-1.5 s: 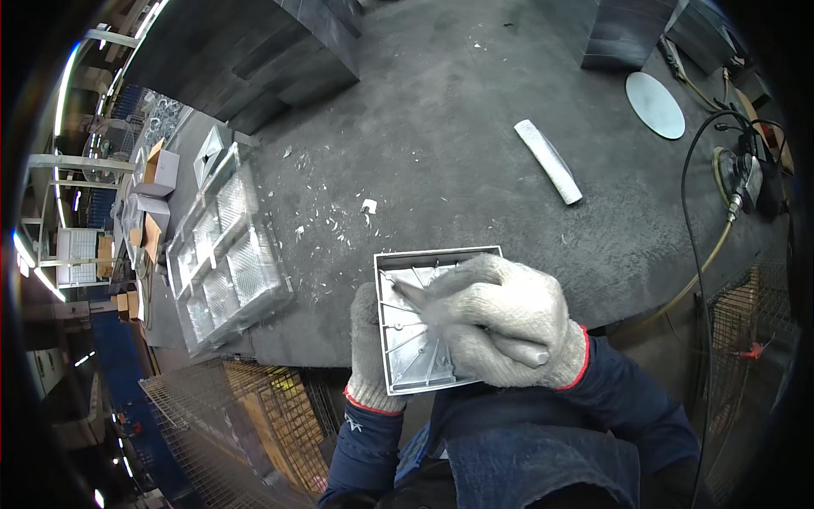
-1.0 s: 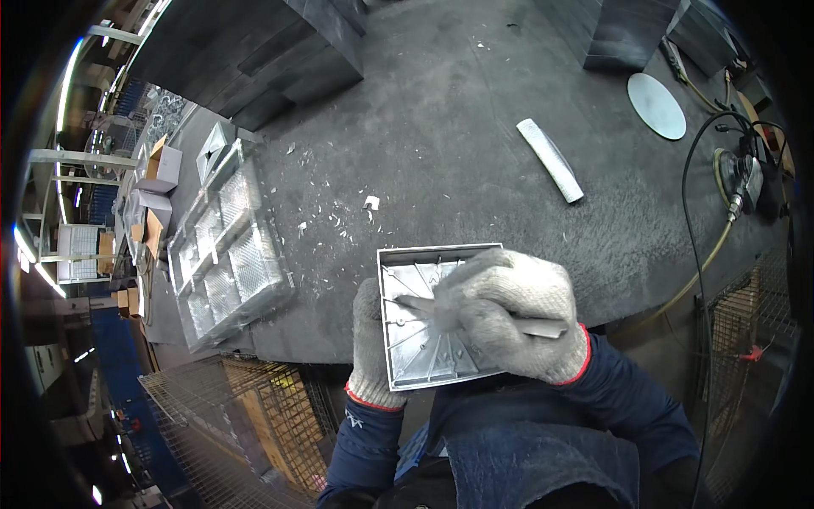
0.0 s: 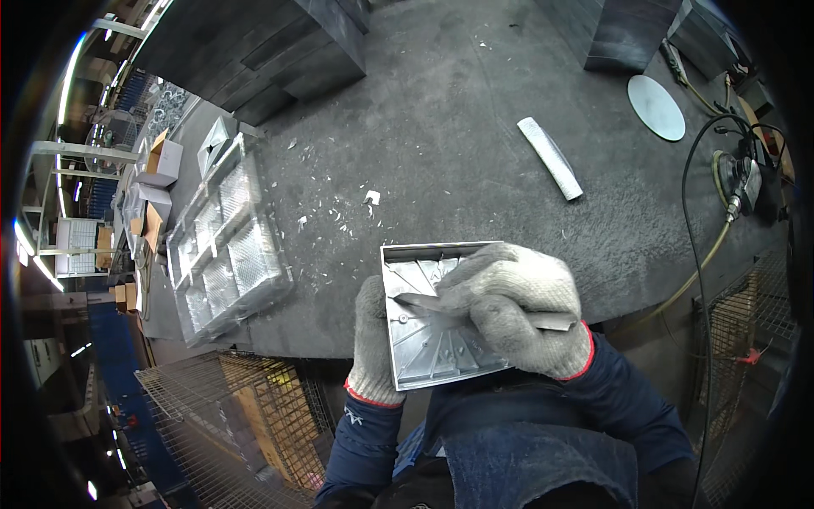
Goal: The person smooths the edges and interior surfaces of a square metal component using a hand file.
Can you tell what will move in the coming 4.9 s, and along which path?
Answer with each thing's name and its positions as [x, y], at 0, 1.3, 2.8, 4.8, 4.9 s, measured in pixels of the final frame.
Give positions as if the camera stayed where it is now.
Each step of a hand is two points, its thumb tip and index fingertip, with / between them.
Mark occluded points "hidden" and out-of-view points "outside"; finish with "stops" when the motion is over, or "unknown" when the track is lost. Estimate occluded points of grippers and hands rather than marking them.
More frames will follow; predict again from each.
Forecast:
square metal cap with center hole: [444, 314] [446, 301] [404, 248] [450, 244] [450, 244]
flat metal hand file: [481, 312] [638, 258] [622, 229] [503, 243] [505, 241]
left hand: [376, 290]/[421, 265] [369, 273]/[418, 255] [319, 272]/[325, 222] [395, 222]/[385, 204] [398, 219]/[389, 201]
right hand: [465, 315]/[446, 294] [626, 268]/[628, 248] [633, 233]/[624, 217] [496, 259]/[493, 231] [490, 267]/[490, 231]

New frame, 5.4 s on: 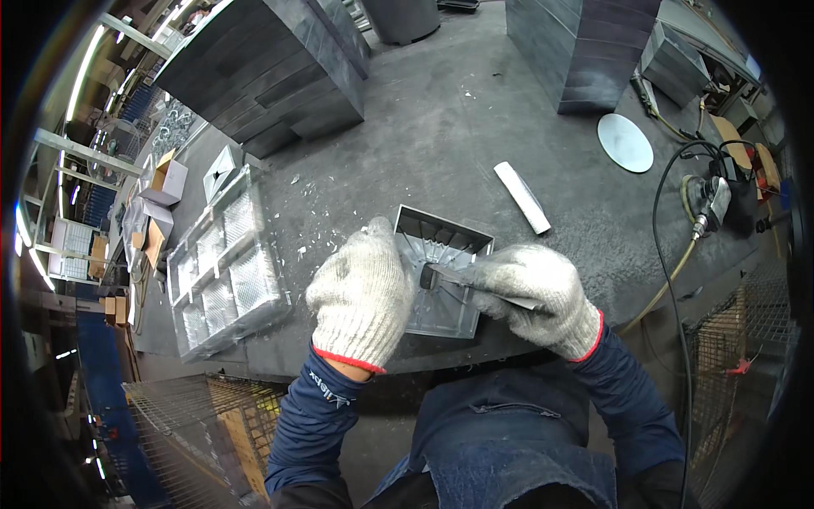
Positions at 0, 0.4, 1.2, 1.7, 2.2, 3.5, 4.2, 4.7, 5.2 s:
square metal cap with center hole: [435, 275] [432, 280] [463, 285] [415, 316] [414, 337] [417, 258] [407, 264] stops
flat metal hand file: [483, 286] [501, 283] [494, 327] [590, 206] [577, 213] stops
folded white sandpaper strip: [521, 197] [521, 197] [521, 197] [521, 197] [506, 201] [456, 278] [447, 269] stops
left hand: [390, 253]/[380, 235] [391, 267]/[372, 235] [397, 295]/[375, 222] [359, 323]/[342, 286] [369, 355]/[379, 313] [412, 260]/[361, 222] [399, 261]/[354, 231] stops
right hand: [475, 304]/[464, 274] [494, 285]/[487, 260] [481, 355]/[474, 307] [599, 228]/[589, 203] [511, 211]/[506, 180] [483, 321]/[457, 279] [469, 309]/[445, 268] [474, 307]/[445, 262] [466, 319]/[447, 280]

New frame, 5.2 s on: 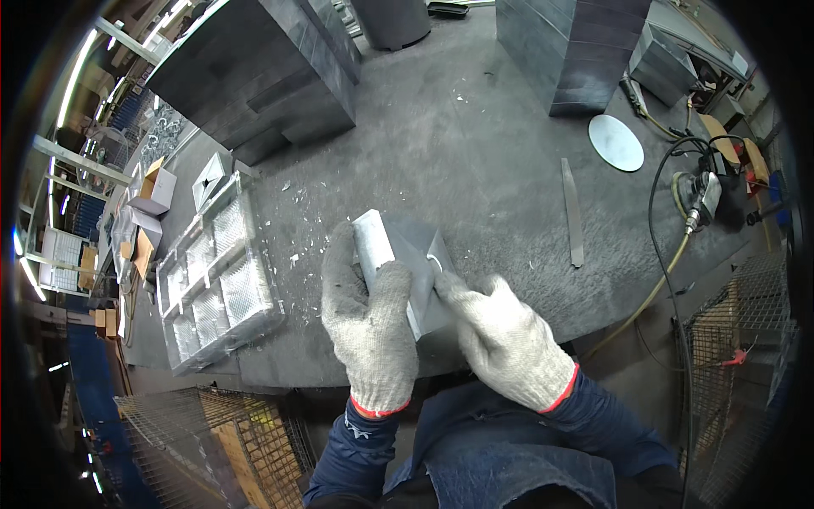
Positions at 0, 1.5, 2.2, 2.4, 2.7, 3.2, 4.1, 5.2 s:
square metal cap with center hole: [407, 267] [370, 268] [371, 258] [368, 261] [386, 277] [397, 275] [386, 273] [380, 270]
folded white sandpaper strip: [443, 274] [458, 301] [435, 281] [443, 277] [432, 290] [445, 286] [428, 289] [430, 308]
left hand: [394, 265]/[349, 231] [345, 285]/[327, 251] [355, 309]/[358, 281] [396, 328]/[362, 289] [416, 329]/[380, 302] [424, 331]/[395, 308] [419, 324]/[385, 303] [404, 323]/[378, 305]
right hand: [466, 323]/[445, 284] [473, 313]/[455, 280] [440, 301]/[424, 263] [463, 302]/[441, 260] [459, 328]/[423, 293] [470, 330]/[439, 291] [455, 318]/[422, 285] [453, 342]/[412, 297]

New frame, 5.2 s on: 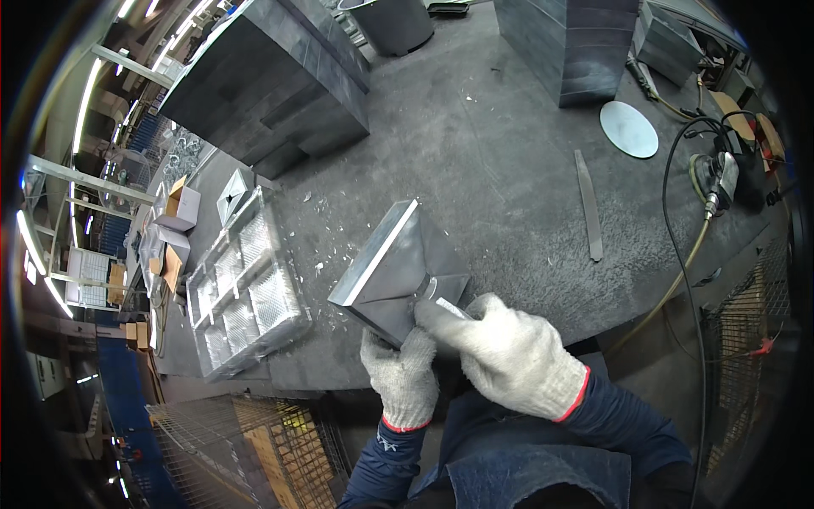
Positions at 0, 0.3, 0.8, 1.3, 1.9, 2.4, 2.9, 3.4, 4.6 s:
square metal cap with center hole: [401, 274] [397, 273] [397, 275] [400, 275] [411, 278] [412, 285] [437, 296] [402, 288] [424, 280]
folded white sandpaper strip: [448, 309] [447, 283] [429, 321] [452, 301] [460, 300] [474, 300] [487, 245] [408, 243] [384, 263]
left hand: [426, 325]/[401, 308] [430, 339]/[411, 307] [425, 327]/[390, 299] [435, 328]/[401, 300] [434, 332]/[408, 307] [418, 345]/[408, 306] [412, 317]/[397, 282] [422, 320]/[401, 286] [420, 300]/[398, 256]
right hand: [473, 342]/[431, 299] [472, 302]/[446, 266] [461, 334]/[423, 308] [482, 322]/[447, 287] [490, 318]/[452, 294] [500, 324]/[477, 286] [501, 265]/[490, 233] [428, 270]/[412, 236] [407, 279]/[382, 257]

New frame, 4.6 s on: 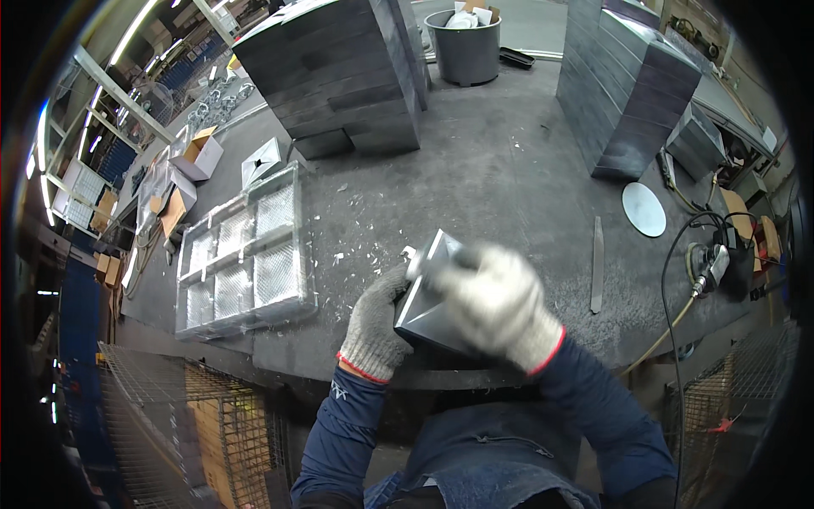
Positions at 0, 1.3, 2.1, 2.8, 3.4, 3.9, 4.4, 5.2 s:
square metal cap with center hole: [439, 295] [399, 289] [408, 341] [409, 339] [430, 311] [621, 5] [608, 17] [654, 33]
folded white sandpaper strip: [422, 267] [471, 260] [474, 356] [481, 343] [516, 295] [507, 315] [507, 322] [501, 320]
left hand: [432, 313]/[419, 268] [366, 307]/[383, 282] [349, 329]/[399, 316] [354, 329]/[384, 317] [417, 298]/[398, 241] outside [618, 4]/outside [665, 43]/[660, 30]
right hand: [438, 288]/[423, 262] [478, 276]/[471, 250] [490, 370]/[463, 347] [506, 362]/[484, 333] [512, 312]/[511, 283] [502, 334]/[501, 302] [502, 344]/[500, 309] [501, 341]/[498, 308]

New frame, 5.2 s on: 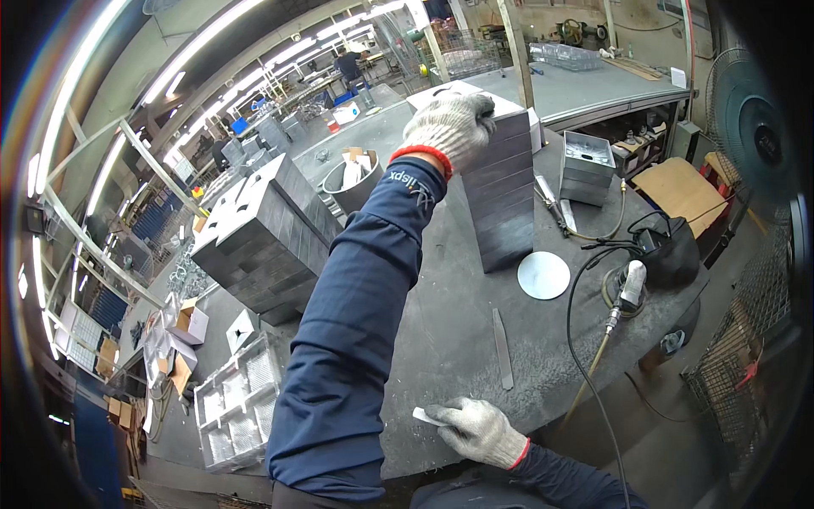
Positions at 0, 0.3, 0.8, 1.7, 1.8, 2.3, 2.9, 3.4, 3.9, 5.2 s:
flat metal hand file: [502, 349] [502, 349] [502, 349] [502, 349] [502, 349] [532, 335] [504, 424] [466, 417] [430, 420] [448, 449]
folded white sandpaper strip: [430, 417] [431, 417] [433, 417] [445, 361] [446, 353] [452, 357] stops
square metal cap with center hole: [239, 214] [239, 214] [229, 229] [379, 394] [398, 410] [408, 416] [397, 405] [398, 435] [402, 438] [411, 440]
left hand: [489, 124]/[486, 108] [493, 137]/[482, 117] [283, 216]/[250, 216] [387, 435]/[378, 399] [414, 450]/[400, 417] [421, 457]/[383, 414] [410, 441]/[390, 415] [354, 440]/[388, 422] [383, 453]/[405, 437] [410, 464]/[401, 445]
right hand: [440, 431]/[427, 410] [444, 427]/[432, 408] [447, 429]/[435, 410] [459, 374]/[446, 355] [459, 368]/[447, 346] [543, 345]/[526, 312] [503, 422]/[498, 387] [456, 411]/[452, 399] [430, 429]/[411, 411] [446, 453]/[426, 436]

